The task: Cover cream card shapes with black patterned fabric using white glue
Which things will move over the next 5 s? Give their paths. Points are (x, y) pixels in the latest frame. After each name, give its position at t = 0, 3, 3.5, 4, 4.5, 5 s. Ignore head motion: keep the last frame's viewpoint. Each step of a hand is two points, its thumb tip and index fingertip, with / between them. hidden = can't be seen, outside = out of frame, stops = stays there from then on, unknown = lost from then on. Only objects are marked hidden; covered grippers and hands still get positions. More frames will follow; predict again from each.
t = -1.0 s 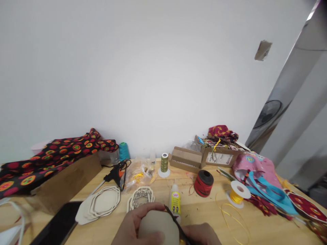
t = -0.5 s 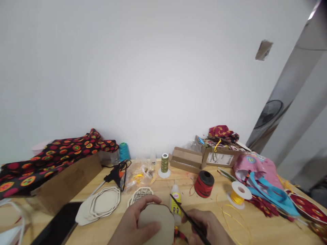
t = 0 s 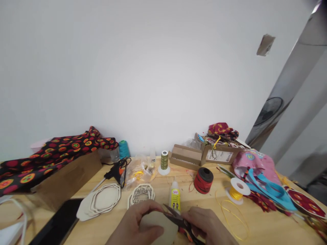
cream card covered in black patterned fabric: (159, 228) hidden outside (143, 233) (143, 228) (132, 227)
black scissors: (183, 223) (206, 213) stops

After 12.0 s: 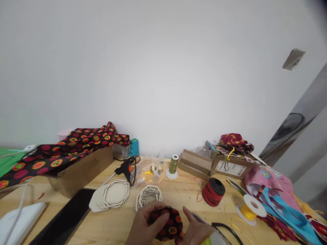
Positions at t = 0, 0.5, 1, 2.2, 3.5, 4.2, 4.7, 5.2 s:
cream card covered in black patterned fabric: (167, 224) (163, 222) (161, 222) (161, 221) (166, 225) (165, 229) (162, 231) (162, 223)
white glue bottle with yellow label: (208, 240) (182, 241) (182, 242) hidden (183, 196) stops
left hand: (168, 213)/(166, 209) (166, 211)/(167, 206) (167, 210)/(167, 206) (160, 194)/(161, 201) (158, 215)/(161, 205) (159, 215)/(160, 205) (165, 210)/(165, 207) (160, 205)/(162, 204)
right hand: (195, 238)/(189, 240) outside/(154, 243) outside/(157, 242) unknown

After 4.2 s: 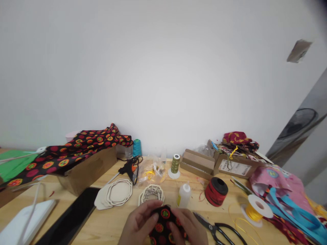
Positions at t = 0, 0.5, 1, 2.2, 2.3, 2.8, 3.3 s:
cream card covered in black patterned fabric: (165, 226) (162, 228) (163, 221) (158, 207) (159, 207) (149, 192) (160, 195)
white glue bottle with yellow label: (184, 195) (184, 195) (184, 195) (166, 194) (170, 194) (175, 181) (199, 177)
left hand: (159, 213)/(160, 203) (165, 208)/(166, 205) (161, 203)/(162, 202) (157, 190)/(159, 191) (158, 190)/(159, 191) (146, 184)/(148, 183) (163, 189)/(165, 187)

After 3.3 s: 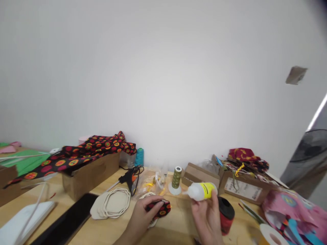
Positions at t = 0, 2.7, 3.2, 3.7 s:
white glue bottle with yellow label: (201, 191) hidden hidden (182, 223)

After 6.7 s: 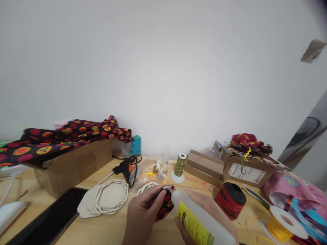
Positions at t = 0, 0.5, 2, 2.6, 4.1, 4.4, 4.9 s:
cream card covered in black patterned fabric: (163, 202) (168, 204) (165, 207) (161, 199) (165, 207) (164, 210) (163, 214)
white glue bottle with yellow label: hidden (213, 221) (192, 186) (191, 190) (188, 190) stops
left hand: (165, 194)/(166, 188) (167, 195)/(169, 189) (160, 185)/(165, 186) (155, 181)/(158, 180) (159, 185)/(165, 190) (160, 186)/(165, 194) (167, 197)/(166, 196)

